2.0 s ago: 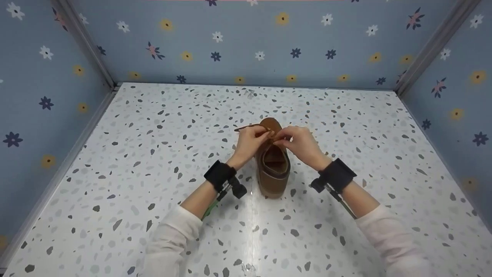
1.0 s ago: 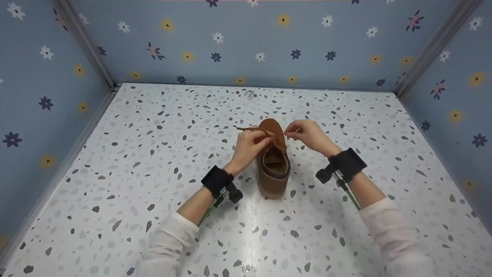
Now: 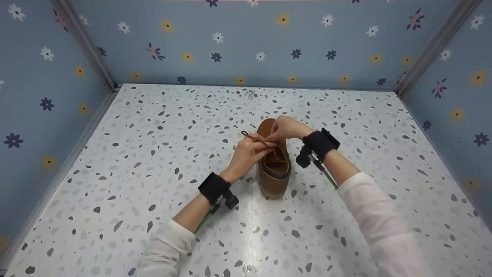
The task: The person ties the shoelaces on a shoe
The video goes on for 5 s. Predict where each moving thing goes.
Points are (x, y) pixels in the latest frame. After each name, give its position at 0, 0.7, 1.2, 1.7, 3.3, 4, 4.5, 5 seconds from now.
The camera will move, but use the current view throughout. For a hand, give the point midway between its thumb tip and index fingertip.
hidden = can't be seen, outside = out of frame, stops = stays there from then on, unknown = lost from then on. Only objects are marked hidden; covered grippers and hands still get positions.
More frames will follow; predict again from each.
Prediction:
right hand: (264, 137) (263, 133) (264, 125) (272, 125) (292, 124) (302, 123) (301, 124) (295, 126)

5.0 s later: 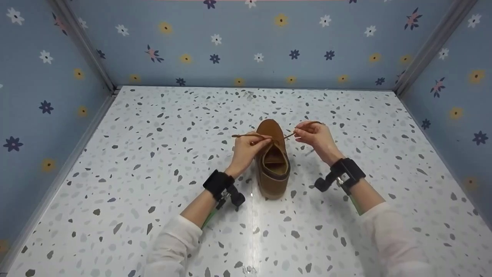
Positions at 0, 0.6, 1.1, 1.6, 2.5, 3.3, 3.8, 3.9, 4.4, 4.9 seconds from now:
left hand: (262, 137) (260, 138) (258, 139) (255, 141) (253, 141) (251, 142) (250, 143) (250, 142) (250, 142) (252, 136)
right hand: (294, 126) (299, 127) (302, 129) (304, 130) (307, 132) stops

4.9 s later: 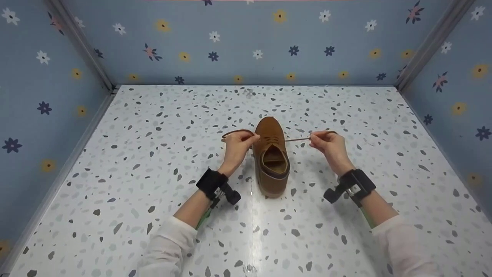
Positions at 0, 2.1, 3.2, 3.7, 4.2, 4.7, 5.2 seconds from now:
brown shoelace: (274, 141) (276, 137) (276, 131) (270, 132) (271, 132) stops
left hand: (251, 134) (261, 130) (262, 130) (265, 132) (265, 131) stops
right hand: (309, 132) (301, 115) (274, 101) (238, 116) (242, 110) (268, 104) (270, 127)

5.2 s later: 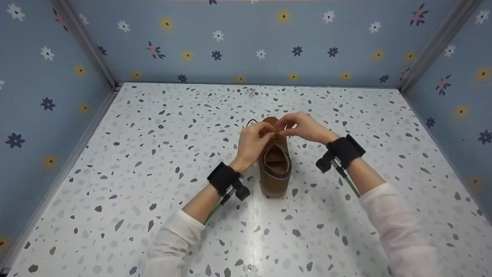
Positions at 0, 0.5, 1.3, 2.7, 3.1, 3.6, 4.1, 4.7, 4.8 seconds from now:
brown shoelace: (276, 134) (273, 135) (268, 137) (269, 137) (270, 138) (274, 139) (276, 143) stops
left hand: (268, 127) (265, 124) (249, 147) (244, 145) (254, 150) (271, 153) (300, 165) (258, 139) (258, 138)

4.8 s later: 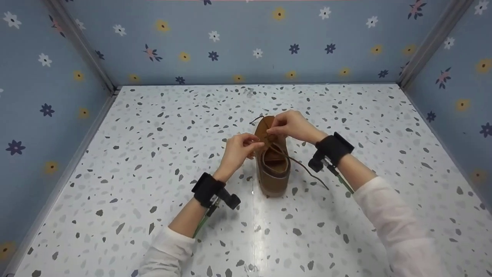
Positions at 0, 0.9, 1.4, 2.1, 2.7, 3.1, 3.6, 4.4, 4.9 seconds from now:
left hand: (256, 137) (267, 132) stops
right hand: (266, 129) (264, 128) (268, 122) (282, 145) (284, 152) (284, 153) (286, 142) (277, 138) (275, 137)

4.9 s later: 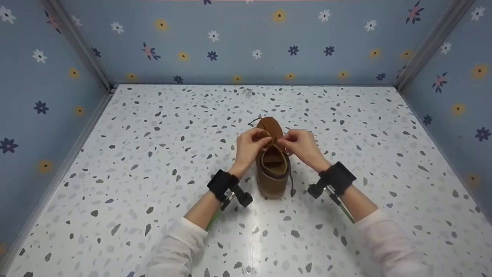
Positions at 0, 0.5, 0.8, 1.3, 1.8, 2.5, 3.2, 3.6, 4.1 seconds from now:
right hand: (274, 139) (273, 139) (272, 138) (273, 136) (272, 137) (277, 130) (265, 127) (263, 130) (265, 133)

